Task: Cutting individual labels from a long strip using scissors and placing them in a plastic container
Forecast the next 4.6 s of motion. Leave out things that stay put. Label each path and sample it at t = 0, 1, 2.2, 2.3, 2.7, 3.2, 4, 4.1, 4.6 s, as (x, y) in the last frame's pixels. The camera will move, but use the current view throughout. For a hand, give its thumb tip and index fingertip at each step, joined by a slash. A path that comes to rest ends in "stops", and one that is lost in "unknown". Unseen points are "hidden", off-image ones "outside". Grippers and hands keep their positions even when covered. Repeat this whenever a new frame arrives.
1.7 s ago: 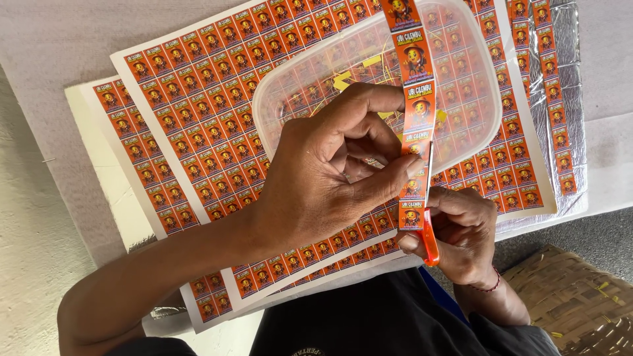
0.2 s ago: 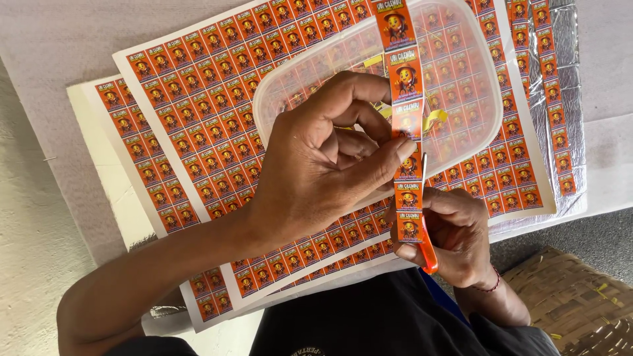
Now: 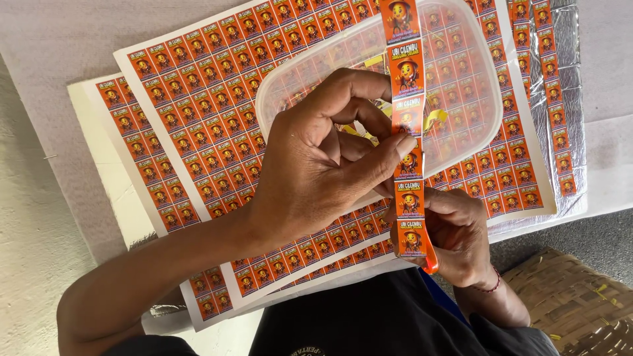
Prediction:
long orange label strip: (408, 121) (423, 129) (422, 128) (421, 128) (422, 128) (420, 130) (429, 146) stops
orange-handled scissors: (425, 218) (430, 210) (429, 207) (428, 207) (428, 206) (427, 213) (436, 213) stops
left hand: (410, 147)/(395, 104) (424, 164)/(416, 122) (423, 162)/(414, 119) (425, 165)/(414, 119) (425, 165)/(414, 119) (420, 157)/(408, 106) (432, 177)/(423, 133) stops
right hand: (402, 247)/(391, 220) (410, 244)/(397, 213) (406, 232)/(400, 213) (404, 229)/(397, 211) (404, 229)/(399, 213) (407, 236)/(405, 231) (413, 245)/(399, 212) (410, 241)/(401, 210) (416, 246)/(403, 217)

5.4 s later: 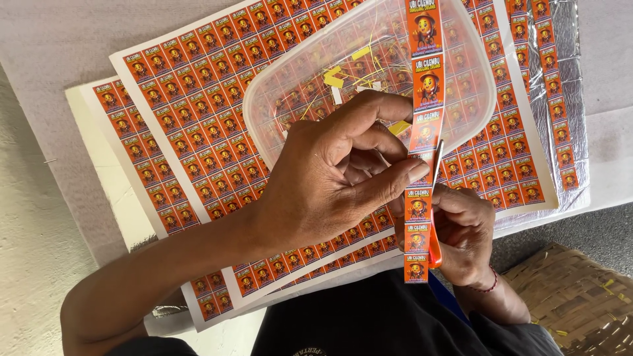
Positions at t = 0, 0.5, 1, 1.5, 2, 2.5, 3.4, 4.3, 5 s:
long orange label strip: (424, 139) (423, 139) (423, 138) (411, 135) (418, 149) (421, 154) (420, 150) stops
left hand: (426, 172)/(417, 126) (423, 173)/(417, 127) (425, 174)/(417, 118) (411, 153)/(400, 116) (422, 168)/(414, 131) (422, 172)/(415, 127) (423, 171)/(417, 129) (422, 173)/(413, 129) (414, 141)/(405, 107)
right hand: (401, 231)/(405, 225) (405, 225)/(401, 217) (403, 227)/(395, 210) (390, 239)/(401, 227) (399, 229)/(396, 212) (400, 233)/(397, 205) (394, 229)/(398, 217) (401, 225)/(400, 220) (402, 226)/(399, 215)

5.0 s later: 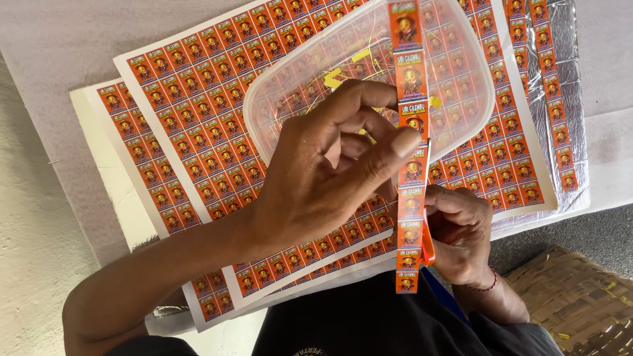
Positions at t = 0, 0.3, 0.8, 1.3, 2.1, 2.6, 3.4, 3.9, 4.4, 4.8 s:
clear plastic container: (369, 88) (370, 98) (373, 123) stops
left hand: (413, 145)/(404, 111) (390, 122)/(410, 126) (403, 134)/(401, 144) (419, 154)/(404, 109) (428, 176)/(411, 132) (427, 178)/(411, 128) (427, 176)/(409, 127) (427, 178)/(411, 126) (421, 169)/(413, 111) (411, 148)/(396, 108)
right hand: (402, 228)/(400, 217) (396, 237)/(403, 222) (401, 241)/(402, 221) (405, 231)/(401, 220) (421, 247)/(403, 211) (413, 234)/(405, 209) (408, 228)/(403, 209) (410, 229)/(405, 210) (408, 231)/(403, 209) (405, 232)/(399, 214)

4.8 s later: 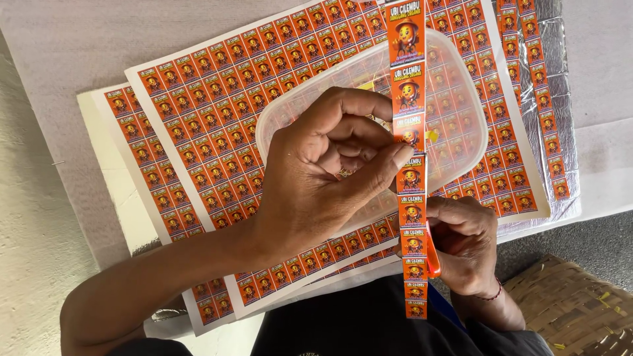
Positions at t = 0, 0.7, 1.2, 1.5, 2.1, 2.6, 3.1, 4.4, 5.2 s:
long orange label strip: (411, 166) (420, 177) (422, 183) (420, 182) (422, 179) (422, 176) (421, 175) (412, 179) (418, 197)
orange-handled scissors: (427, 220) (435, 221) (437, 222) (436, 220) (436, 218) (434, 216) (434, 215) (431, 205) (434, 220)
left hand: (411, 156)/(396, 118) (426, 186)/(410, 146) (425, 189)/(418, 149) (426, 191)/(418, 144) (425, 188)/(416, 144) (425, 186)/(415, 146) (423, 187)/(412, 141) (414, 167)/(397, 125) (424, 185)/(408, 145)
right hand: (404, 238)/(398, 220) (411, 247)/(402, 221) (413, 249)/(407, 225) (412, 248)/(404, 221) (412, 249)/(402, 222) (409, 245)/(403, 222) (403, 239)/(402, 223) (400, 256)/(399, 233) (408, 250)/(399, 227)

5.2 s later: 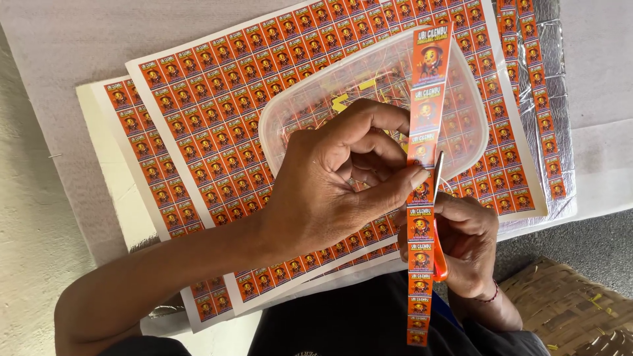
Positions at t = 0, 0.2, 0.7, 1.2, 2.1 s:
right hand: (408, 245)/(399, 222) (412, 246)/(405, 225) (413, 241)/(404, 217) (408, 240)/(403, 214) (408, 232)/(403, 218)

